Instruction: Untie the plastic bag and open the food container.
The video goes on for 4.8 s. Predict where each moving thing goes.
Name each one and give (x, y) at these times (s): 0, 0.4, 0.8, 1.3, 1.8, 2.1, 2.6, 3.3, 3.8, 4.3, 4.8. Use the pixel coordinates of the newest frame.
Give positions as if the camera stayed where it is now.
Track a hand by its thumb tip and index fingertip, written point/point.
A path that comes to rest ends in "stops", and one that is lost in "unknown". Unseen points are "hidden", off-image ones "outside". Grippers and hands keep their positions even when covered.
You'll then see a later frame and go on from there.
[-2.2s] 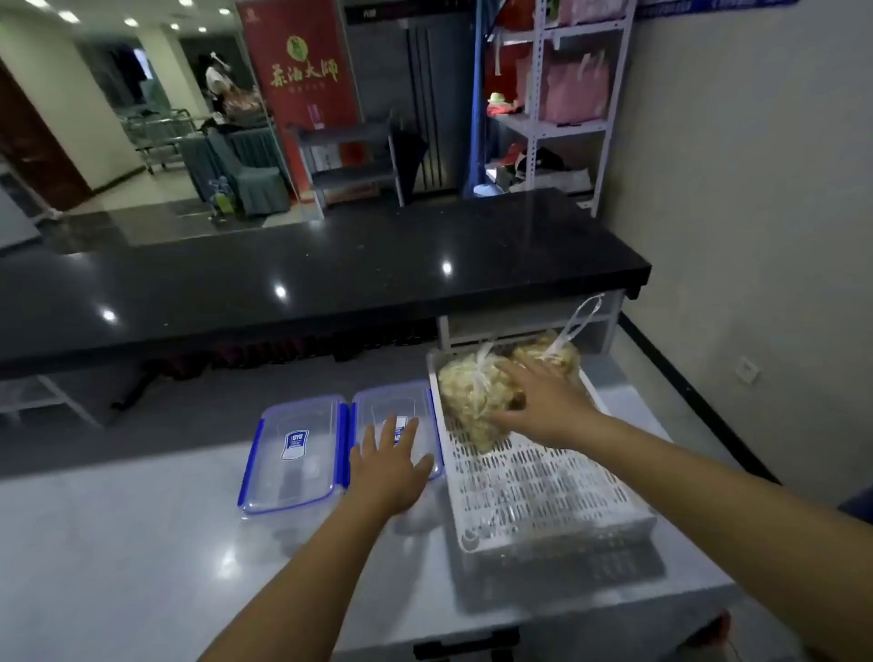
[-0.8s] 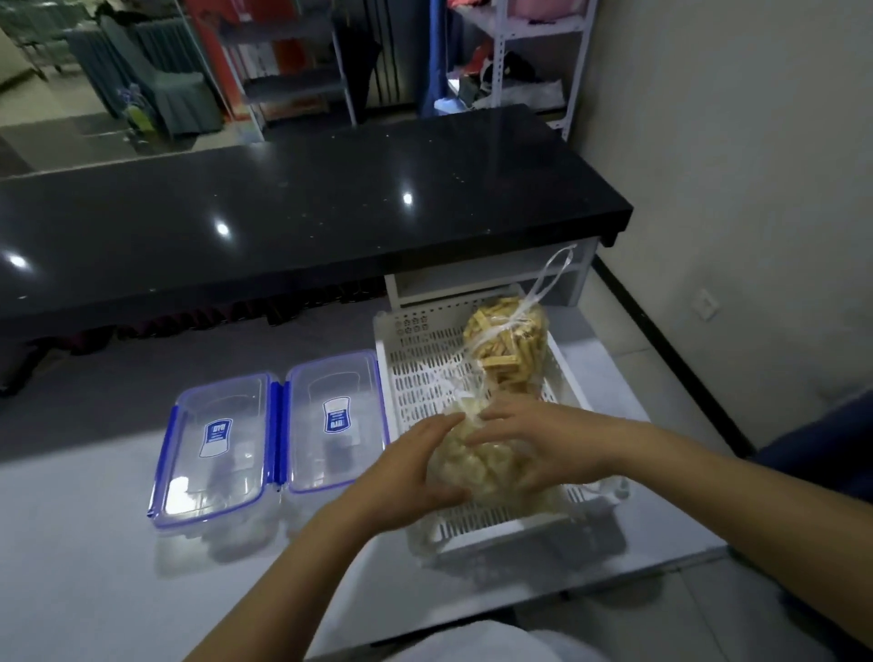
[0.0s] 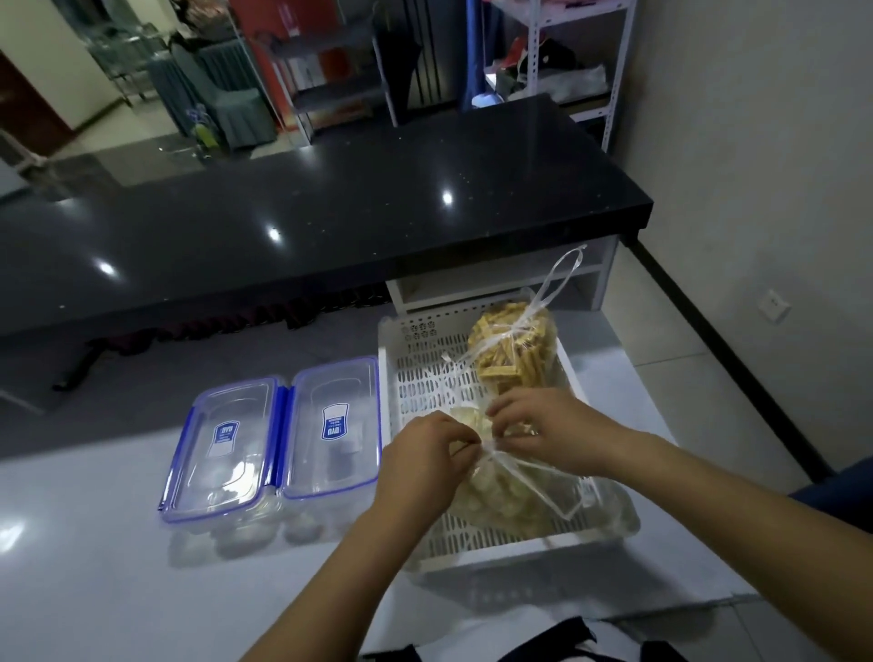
plastic bag of pale round snacks: (505, 485) (508, 453) (498, 475) (496, 484) (510, 453) (505, 462) (509, 453) (514, 463) (511, 470) (507, 455) (507, 455)
left hand: (483, 442)/(482, 439) (459, 420)/(463, 412) (463, 458)/(469, 453) (487, 432)/(487, 428) (446, 419)/(447, 409) (469, 448)/(459, 434) (434, 376)/(436, 373) (389, 354)/(432, 325) (371, 464)/(420, 398) (325, 369)/(380, 381) (486, 330)/(499, 308)
right hand: (496, 440)/(489, 438) (511, 396)/(501, 390) (529, 443)/(517, 427) (499, 440)/(495, 440) (545, 406)/(544, 408) (523, 460)/(524, 441) (551, 407)/(559, 410) (635, 309)/(600, 315) (702, 366)/(611, 378) (695, 313)/(619, 343) (514, 336)/(517, 311)

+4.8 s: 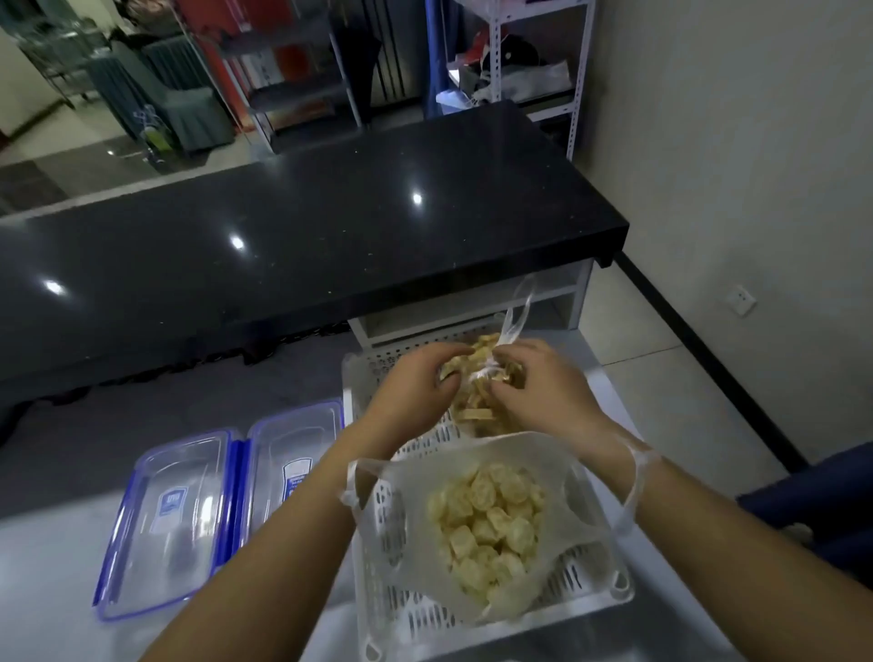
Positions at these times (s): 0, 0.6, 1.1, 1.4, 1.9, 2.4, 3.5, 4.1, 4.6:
plastic bag of yellow stick snacks: (480, 386) (485, 398) (451, 403) (437, 403) (441, 407) (436, 403) (448, 379) (455, 376) (455, 376)
left hand: (458, 373)/(471, 347) (479, 374)/(482, 366) (400, 416)/(401, 411) (412, 411)/(406, 384) (430, 369)/(433, 360) (349, 374)/(358, 360) (309, 266)/(316, 235) (296, 336)/(293, 274) (144, 606)/(112, 547)
right hand: (488, 379)/(490, 347) (489, 377)/(491, 377) (476, 372)/(475, 373) (456, 400)/(447, 375) (464, 382)/(460, 377) (457, 387)/(466, 393) (571, 176)/(511, 209) (468, 242)/(446, 221) outside/(34, 588)

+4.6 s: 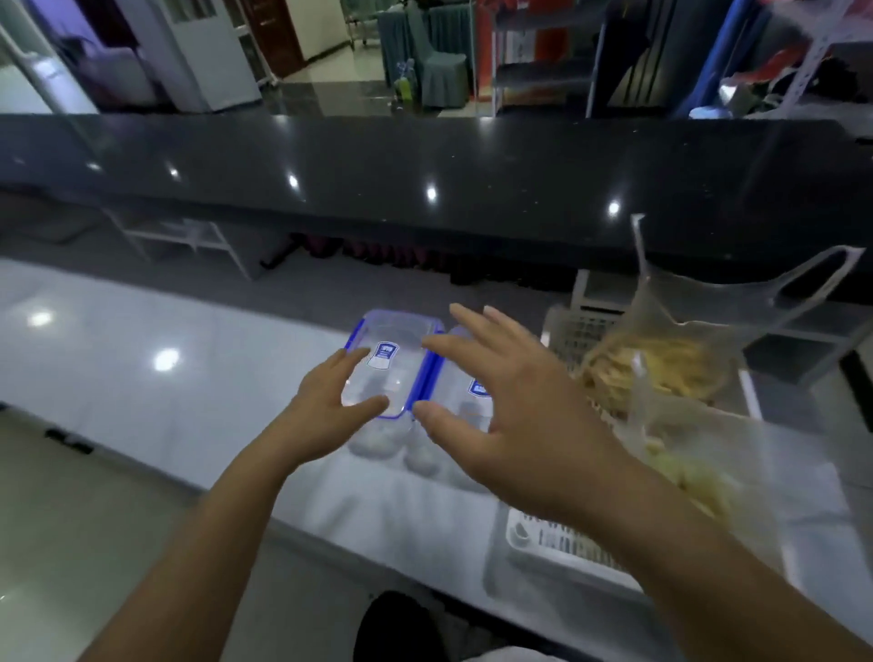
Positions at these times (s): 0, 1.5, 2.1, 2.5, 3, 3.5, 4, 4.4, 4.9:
clear blue-rimmed container lid: (385, 360) (324, 374) (320, 371) (320, 370) (304, 348) (250, 330) (172, 325) stops
clear food container with blue latches: (385, 382) (324, 391) (332, 385) stops
left hand: (383, 399)/(370, 352) (275, 382)/(290, 366) (267, 378)/(279, 350) (283, 429)/(300, 358) (268, 406)/(280, 339) (222, 395)/(223, 325) (134, 372)/(152, 316) (128, 367)/(149, 321) (121, 339)/(137, 292)
right hand: (411, 401)/(413, 326) (345, 409)/(362, 394) (354, 409)/(373, 385) (301, 437)/(336, 378) (287, 413)/(312, 357) (234, 389)/(259, 330) (145, 369)/(178, 327) (138, 365)/(172, 336) (121, 345)/(161, 310)

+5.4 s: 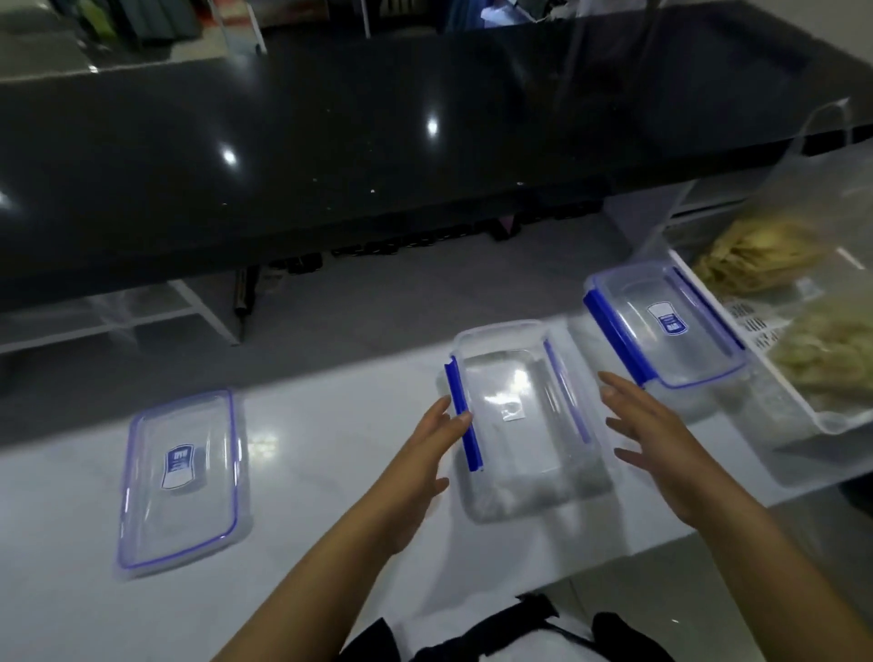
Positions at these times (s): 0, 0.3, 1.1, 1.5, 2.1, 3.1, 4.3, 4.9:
clear food container with blue latches: (520, 410) (501, 403) (384, 403) stops
clear blue-rimmed container lid: (668, 322) (668, 322) (668, 322) (668, 322) (662, 316) (595, 405) (612, 348) (603, 322)
clear food container with blue latches: (664, 343) (664, 343) (664, 343) (664, 343) (660, 339) (586, 425) (583, 355) (583, 355)
left hand: (467, 405)/(456, 391) (474, 408)/(460, 397) (324, 421)/(331, 404) (430, 428)/(394, 364) (587, 499)/(562, 434) (569, 466)/(538, 433) (628, 422)/(579, 353) (622, 407)/(562, 335)
right hand: (607, 392)/(595, 371) (576, 377)/(553, 362) (427, 388)/(424, 372) (558, 378)/(569, 344) (651, 356)/(652, 318) (668, 421)/(654, 397) (651, 415)/(634, 341) (653, 399)/(637, 319)

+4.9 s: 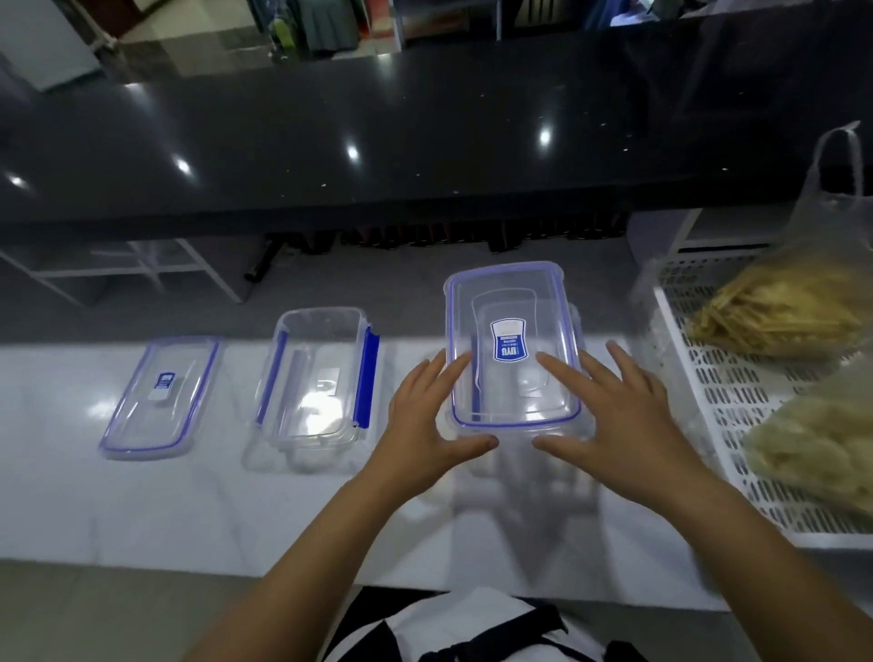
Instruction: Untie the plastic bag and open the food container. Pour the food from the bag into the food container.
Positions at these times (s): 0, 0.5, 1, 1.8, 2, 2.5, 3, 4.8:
plastic bag of pale round snacks: (821, 444) (821, 444) (821, 444) (821, 444) (821, 444) (821, 444) (821, 444) outside
clear blue-rimmed container lid: (509, 344) (180, 359) (146, 384) (160, 387) stops
left hand: (501, 435)/(465, 348) (171, 458)/(144, 369) (113, 454)/(123, 388) (99, 443)/(125, 378) (145, 472)/(180, 388) outside/(527, 611) (858, 434)/outside outside
right hand: (533, 435)/(545, 349) (208, 442)/(224, 356) (143, 448)/(173, 388) (126, 467)/(143, 406) (189, 510)/(219, 447) outside outside outside

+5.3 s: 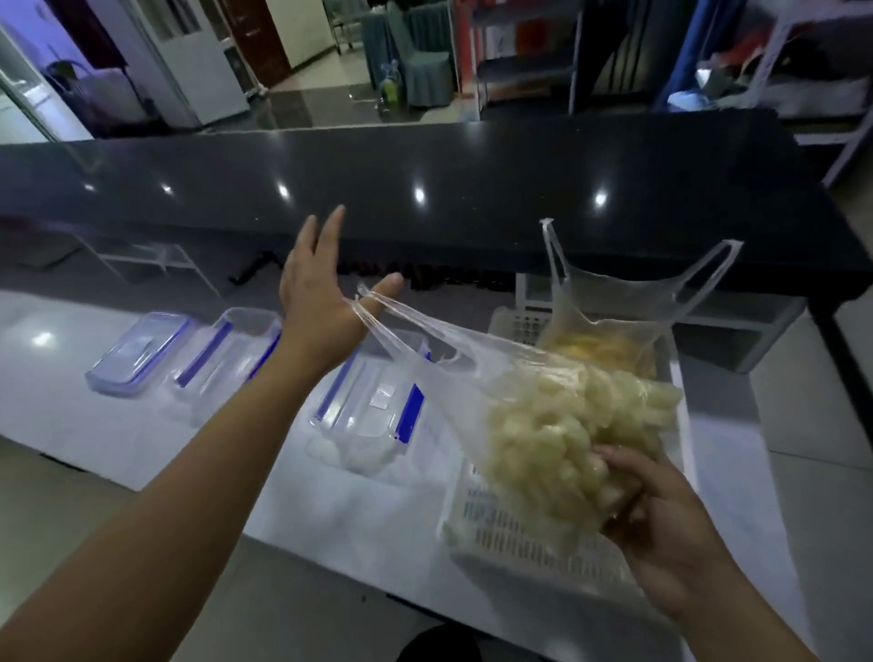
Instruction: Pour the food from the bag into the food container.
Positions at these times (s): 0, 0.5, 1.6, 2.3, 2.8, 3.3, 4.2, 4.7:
plastic bag of pale round snacks: (552, 434) (481, 388) (430, 360) (400, 337) (430, 356) (390, 337) (381, 351) (376, 338)
clear food container with blue latches: (372, 400) (372, 400) (364, 392) (353, 390) (334, 380) stops
left hand: (398, 274)/(341, 206) (345, 305)/(330, 284) (360, 349)/(356, 336) (361, 347)/(353, 329) (353, 369)/(361, 339) (312, 317)/(323, 271) (326, 270)/(332, 267) (307, 258)/(310, 254)
right hand: (597, 457)/(587, 421) (468, 389)/(480, 375) (429, 346)/(423, 312) (397, 301)/(389, 275) (398, 305)/(394, 281) (363, 306)/(354, 284) (372, 358)/(373, 342) (395, 309)/(387, 303)

